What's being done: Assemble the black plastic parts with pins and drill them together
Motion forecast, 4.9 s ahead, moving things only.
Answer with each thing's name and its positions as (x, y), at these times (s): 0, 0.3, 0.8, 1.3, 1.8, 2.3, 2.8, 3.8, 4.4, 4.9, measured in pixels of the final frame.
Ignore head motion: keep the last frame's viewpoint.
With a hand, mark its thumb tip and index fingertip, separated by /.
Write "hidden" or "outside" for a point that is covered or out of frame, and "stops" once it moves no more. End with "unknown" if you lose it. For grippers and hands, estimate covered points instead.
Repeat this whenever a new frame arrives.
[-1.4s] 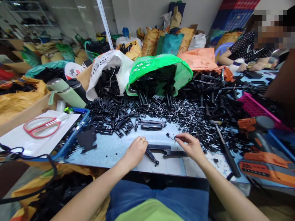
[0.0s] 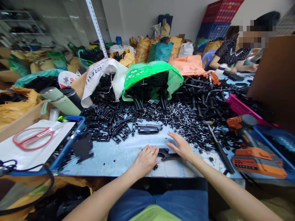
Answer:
black plastic hinged bar assembly: (162, 152) (164, 154) (171, 185) (148, 129) (146, 133) stops
black plastic hinged bar assembly: hidden hidden hidden (162, 98) (162, 144) (155, 147) (161, 147) (162, 146) (158, 145) (155, 144)
short black plastic link arm: hidden hidden hidden hidden (117, 128) (121, 139) (143, 144) (153, 145) hidden hidden
left hand: (160, 162)/(160, 150) (162, 156)/(155, 153) (159, 187)/(170, 166) (158, 135)/(153, 122) (117, 130)/(116, 130) (127, 137)/(123, 137) (144, 145)/(144, 140) (150, 148)/(155, 139) (151, 143)/(152, 132) (147, 143)/(151, 132)
right hand: (169, 146)/(168, 137) (174, 161)/(181, 159) (167, 159)/(162, 147) (161, 103)/(164, 106) (166, 147)/(161, 138) (159, 151)/(158, 139) (162, 150)/(158, 141) (161, 152)/(157, 137) (157, 148)/(158, 132) (153, 151)/(158, 133)

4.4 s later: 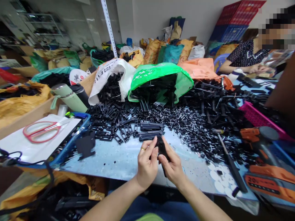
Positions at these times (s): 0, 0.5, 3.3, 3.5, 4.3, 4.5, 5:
black plastic hinged bar assembly: (162, 152) (158, 151) (165, 174) (160, 171) (157, 159) (151, 158) (148, 161)
black plastic forked bracket: hidden hidden hidden hidden (215, 110) (192, 128) (170, 170)
left hand: (155, 149)/(156, 137) (150, 149)/(156, 137) outside/(167, 215) (157, 204)/(163, 198) (162, 165)/(166, 159) (158, 161)/(161, 155) (169, 179)/(164, 160)
right hand: (160, 156)/(163, 138) (156, 158)/(163, 139) outside (169, 202)/(170, 197) (206, 113)/(214, 112) (198, 135)/(196, 131) (174, 174)/(177, 171)

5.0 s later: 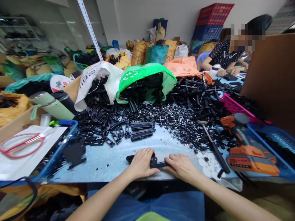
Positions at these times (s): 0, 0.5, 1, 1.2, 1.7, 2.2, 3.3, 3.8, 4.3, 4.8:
black plastic hinged bar assembly: (141, 160) (139, 159) (139, 158) (139, 159) (157, 156) (157, 156) (155, 155) (154, 156) (160, 158) (167, 181)
black plastic forked bracket: (161, 165) (159, 164) (156, 159) (156, 159) (170, 162) (176, 160) (176, 160) (176, 160) (170, 160) hidden
left hand: (160, 173)/(155, 155) (158, 169)/(154, 152) (154, 165)/(152, 153) (154, 163)/(152, 152) (169, 136)/(169, 132) (167, 129)/(169, 128) (142, 157)/(144, 153) (144, 157)/(146, 151) (160, 163)/(153, 156) (145, 183)/(160, 166)
right hand: (165, 168)/(168, 164) (163, 166)/(166, 162) (162, 160)/(163, 156) (162, 159)/(163, 155) (175, 164)/(174, 158) (176, 128)/(176, 124) (170, 149)/(168, 147) (169, 155)/(167, 155) (172, 163)/(179, 160) (163, 160)/(154, 151)

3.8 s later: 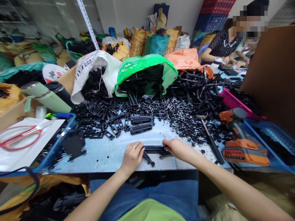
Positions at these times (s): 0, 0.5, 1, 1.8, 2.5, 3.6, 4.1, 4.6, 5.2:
black plastic hinged bar assembly: (153, 149) (159, 150) (168, 171) (143, 134) (140, 136) stops
black plastic hinged bar assembly: hidden hidden hidden hidden (161, 138) (148, 139) (155, 156) (150, 151) (146, 150)
short black plastic link arm: hidden hidden hidden hidden (123, 125) hidden hidden (151, 162) (151, 162)
black plastic forked bracket: hidden hidden hidden hidden hidden hidden hidden (208, 102) (164, 159)
left hand: (144, 149)/(146, 144) (159, 154)/(153, 148) (147, 172)/(161, 157) (144, 134)/(142, 121) (126, 124)/(126, 125) (142, 139)/(145, 132) (151, 155)/(159, 149) (151, 153)/(154, 145) (163, 161)/(161, 148)
right hand: (168, 147)/(166, 148) (171, 155)/(178, 152) (163, 152)/(155, 144) (153, 98)/(148, 95) (156, 132)/(151, 124) (146, 145)/(147, 130) (185, 113)/(186, 111) (200, 106)/(202, 106) (167, 163)/(170, 159)

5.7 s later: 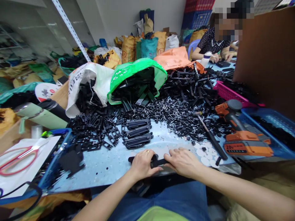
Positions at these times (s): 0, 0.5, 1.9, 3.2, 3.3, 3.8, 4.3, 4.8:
black plastic hinged bar assembly: (142, 159) (155, 156) (150, 156) (150, 157) (150, 157) (160, 181) (144, 165) (136, 146)
black plastic forked bracket: (161, 162) (167, 160) (164, 163) (172, 161) (173, 161) (172, 185) hidden hidden
left hand: (162, 169)/(155, 158) (163, 139)/(162, 134) (137, 147)/(139, 145) (136, 158)/(142, 151) (136, 159)/(141, 152) (155, 168)/(152, 170) (151, 179)/(148, 155) (140, 149)/(137, 136)
right hand: (166, 164)/(169, 160) (170, 161)/(174, 157) (167, 155)/(167, 158) (167, 165)/(160, 157) (167, 166)/(161, 157) (176, 177)/(180, 175) (144, 143)/(141, 137) (132, 129)/(132, 121)

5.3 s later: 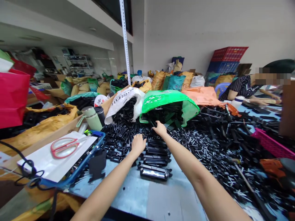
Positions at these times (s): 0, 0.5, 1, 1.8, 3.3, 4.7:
black plastic hinged bar assembly: (153, 123) (178, 169) (189, 192) (187, 187) (190, 185) (189, 198)
short black plastic link arm: hidden (144, 137) (168, 177) (178, 179) (184, 184) hidden
left hand: (146, 140)/(143, 136) (145, 139)/(144, 137) (168, 177)/(165, 180) (176, 187)/(178, 175) (181, 190)/(185, 177) (187, 203)/(187, 212)
right hand: (152, 126)/(155, 122) (176, 177)/(172, 169) (185, 188)/(180, 172) (185, 194)/(182, 172) (191, 194)/(189, 173) (200, 211)/(196, 184)

